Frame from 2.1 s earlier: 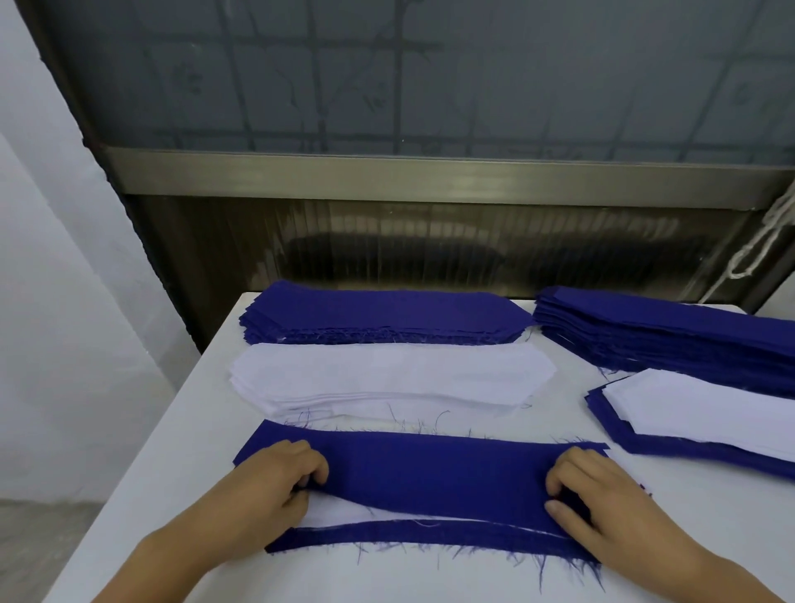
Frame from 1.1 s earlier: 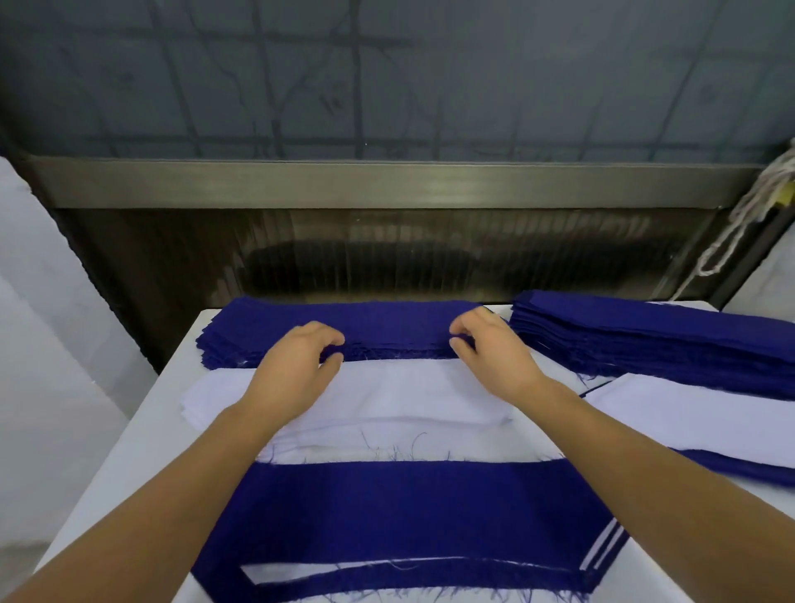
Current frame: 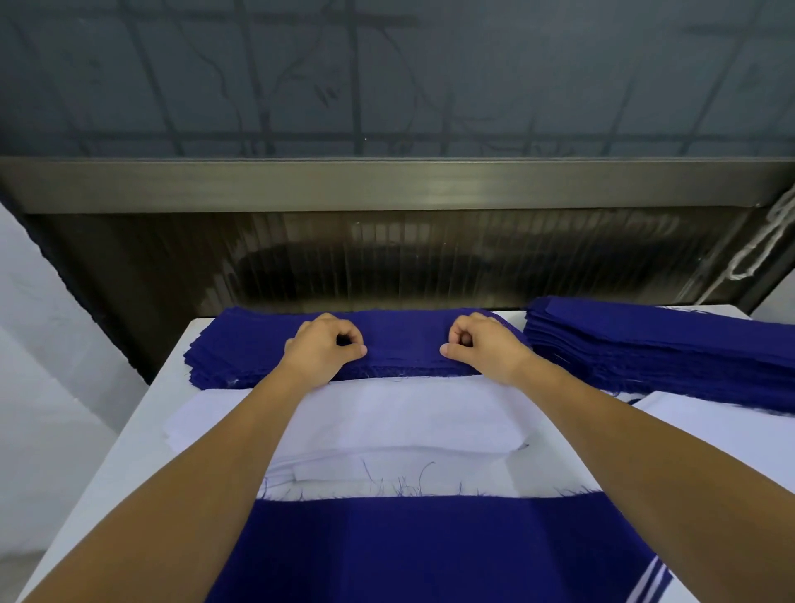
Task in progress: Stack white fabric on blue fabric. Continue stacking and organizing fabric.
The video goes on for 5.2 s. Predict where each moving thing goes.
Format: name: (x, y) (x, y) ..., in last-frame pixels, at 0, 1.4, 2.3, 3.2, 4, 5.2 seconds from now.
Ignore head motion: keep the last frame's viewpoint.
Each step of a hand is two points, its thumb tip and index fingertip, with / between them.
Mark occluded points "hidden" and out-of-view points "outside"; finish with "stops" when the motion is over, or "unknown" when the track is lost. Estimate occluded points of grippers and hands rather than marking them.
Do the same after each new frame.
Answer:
blue fabric piece: (373, 336) (373, 327) (402, 473) (412, 550) (416, 562) (416, 562)
white fabric piece: (366, 414) (366, 414) (366, 414) (366, 414) (366, 414) (388, 409)
left hand: (365, 346)/(364, 349) (333, 341)/(343, 331) (272, 462)/(283, 472) (265, 565)/(312, 553) (316, 485)/(317, 494) (359, 403)/(372, 385)
right hand: (443, 347)/(451, 347) (448, 329)/(446, 326) (523, 448)/(520, 464) (584, 578)/(554, 569) (524, 472)/(538, 483) (465, 380)/(475, 400)

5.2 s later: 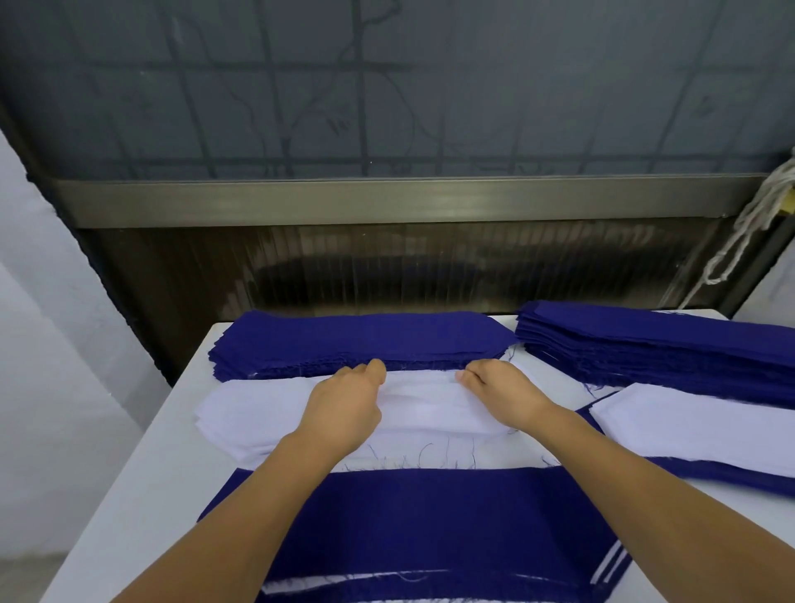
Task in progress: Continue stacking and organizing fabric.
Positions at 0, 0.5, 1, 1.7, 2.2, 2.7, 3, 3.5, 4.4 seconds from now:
white fabric piece: (391, 398) (394, 398) (384, 417) (415, 460) (420, 519) (412, 527) (419, 526) stops
white fabric piece: hidden hidden hidden (369, 409) (369, 409) (369, 409) (369, 409) (369, 409) (391, 403)
left hand: (365, 391)/(377, 376) (349, 394)/(356, 387) (291, 410)/(303, 407) (288, 476)/(301, 479) (284, 532)/(313, 533) (301, 568)/(295, 565) (325, 476)/(324, 479) (368, 412)/(368, 396) (379, 386)/(382, 392)
right hand: (460, 372)/(469, 389) (449, 398)/(447, 372) (481, 417)/(482, 423) (558, 466)/(545, 470) (559, 529)/(542, 519) (550, 544)/(542, 532) (518, 456)/(520, 456) (466, 404)/(470, 395) (437, 405)/(445, 381)

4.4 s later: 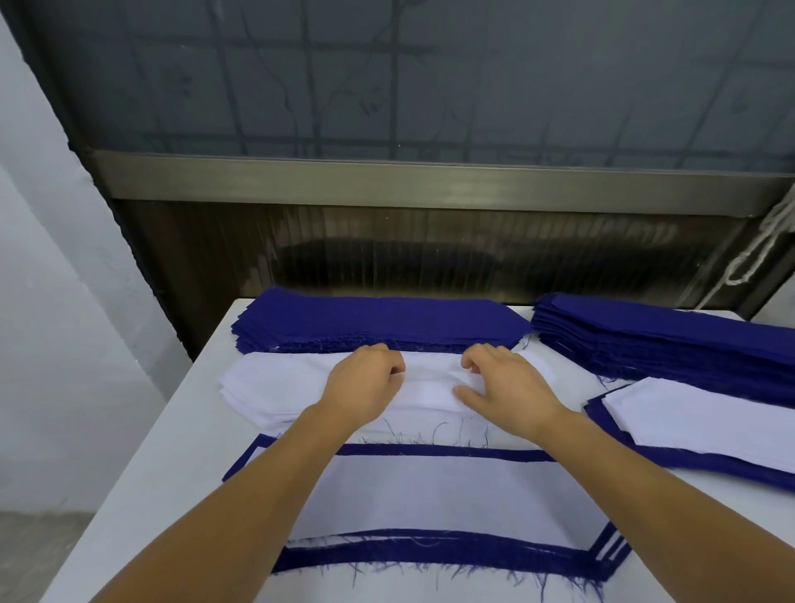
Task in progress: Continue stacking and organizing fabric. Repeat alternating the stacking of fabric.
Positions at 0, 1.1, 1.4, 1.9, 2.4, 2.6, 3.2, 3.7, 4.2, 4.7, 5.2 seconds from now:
white fabric piece: (410, 380) (427, 411) (431, 489) (429, 491) (442, 494) stops
blue fabric piece: (383, 317) (383, 317) (383, 317) (383, 317) (383, 317) (383, 317) (383, 317) (396, 316) (401, 317) stops
left hand: (396, 365)/(399, 371) (303, 434)/(319, 426) (292, 520)/(322, 512) (335, 501)/(316, 512) (373, 382)/(378, 371) (394, 334)/(396, 320) (400, 332)/(401, 317) (406, 328)/(399, 327) (401, 319)/(400, 328) (400, 311)/(395, 328) (401, 313)/(393, 321)
right hand: (453, 386)/(461, 363) (587, 436)/(565, 418) (583, 501)/(555, 495) (550, 515)/(548, 511) (516, 391)/(514, 391) (475, 338)/(471, 329) (460, 328)/(463, 330) (454, 329)/(462, 332) (450, 324)/(464, 330) (462, 322)/(459, 317) (442, 312)/(460, 329)

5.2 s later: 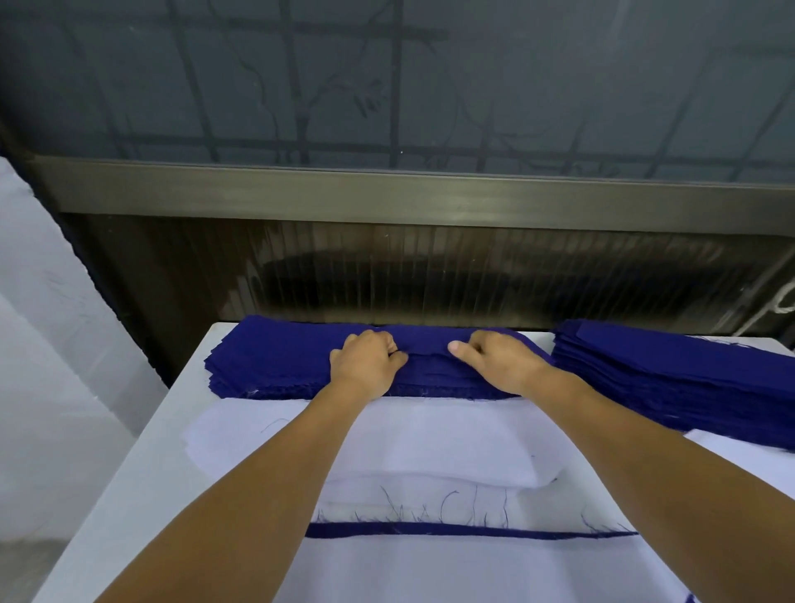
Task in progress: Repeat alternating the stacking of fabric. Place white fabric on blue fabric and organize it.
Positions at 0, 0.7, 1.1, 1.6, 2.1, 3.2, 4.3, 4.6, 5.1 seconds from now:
blue fabric piece: (404, 347) (391, 345) (440, 562) (442, 587) (440, 584) (447, 584) stops
blue fabric piece: hidden hidden (381, 359) (381, 359) (381, 359) (381, 359) (388, 355) (390, 354) (398, 354)
left hand: (403, 346)/(393, 356) (273, 343)/(276, 338) (271, 506)/(287, 517) outside outside (409, 363)/(408, 355) (412, 363)/(409, 368) (410, 352)/(407, 364) (424, 360)/(409, 369)
right hand: (450, 346)/(471, 365) (506, 357)/(502, 361) (610, 541)/(612, 561) outside outside (469, 364)/(471, 354) (457, 358)/(467, 360) (451, 360)/(466, 360) (463, 352)/(459, 359)

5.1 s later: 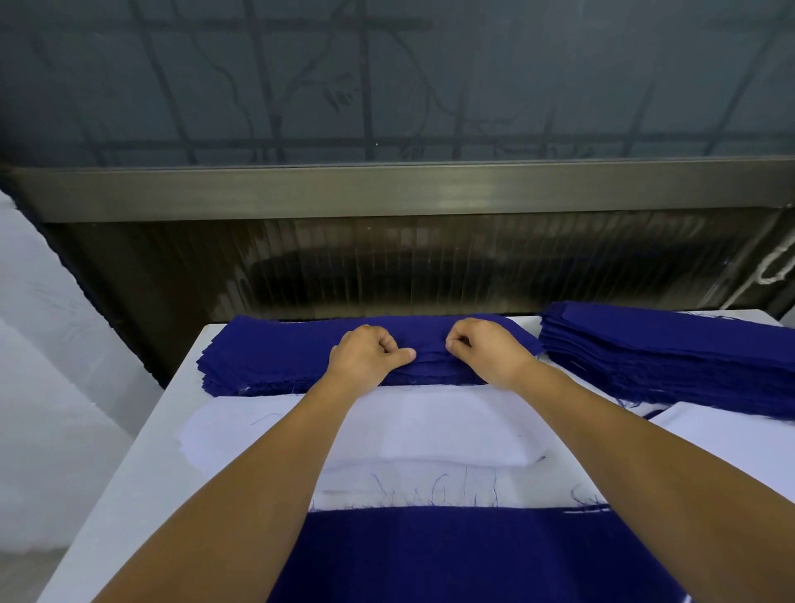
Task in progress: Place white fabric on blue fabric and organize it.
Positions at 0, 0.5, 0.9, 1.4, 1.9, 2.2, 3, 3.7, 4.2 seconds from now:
blue fabric piece: (385, 344) (390, 331) (417, 428) (434, 549) (432, 557) (430, 565) (433, 586) (429, 577) (429, 577)
left hand: (412, 349)/(398, 359) (319, 339)/(323, 333) (277, 419)/(292, 412) (277, 498)/(293, 501) outside/(301, 588) outside outside/(317, 582) (344, 516)/(342, 507) (422, 442)/(412, 426)
right hand: (451, 339)/(447, 346) (469, 339)/(466, 341) (531, 415)/(535, 422) (592, 493)/(584, 502) outside outside outside/(600, 573) (546, 493)/(562, 504) (464, 426)/(469, 430)

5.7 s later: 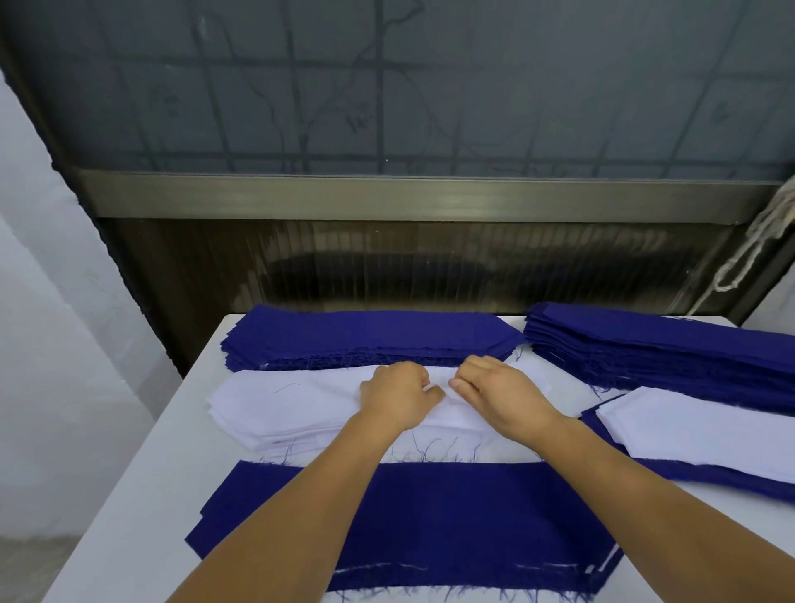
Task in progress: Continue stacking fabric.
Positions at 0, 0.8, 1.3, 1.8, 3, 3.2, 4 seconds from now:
white fabric piece: (385, 397) (395, 416) (415, 437) (429, 510) (423, 513) stops
left hand: (438, 384)/(422, 399) (278, 418)/(289, 409) (273, 455)/(287, 447) (250, 557)/(281, 546) (407, 401)/(402, 393) (417, 408)/(403, 398) (323, 388)/(326, 387)
right hand: (450, 382)/(456, 385) (507, 421)/(512, 435) (553, 439)/(543, 441) (561, 528)/(532, 516) (465, 401)/(469, 400) (465, 389)/(471, 399) (482, 395)/(477, 393)

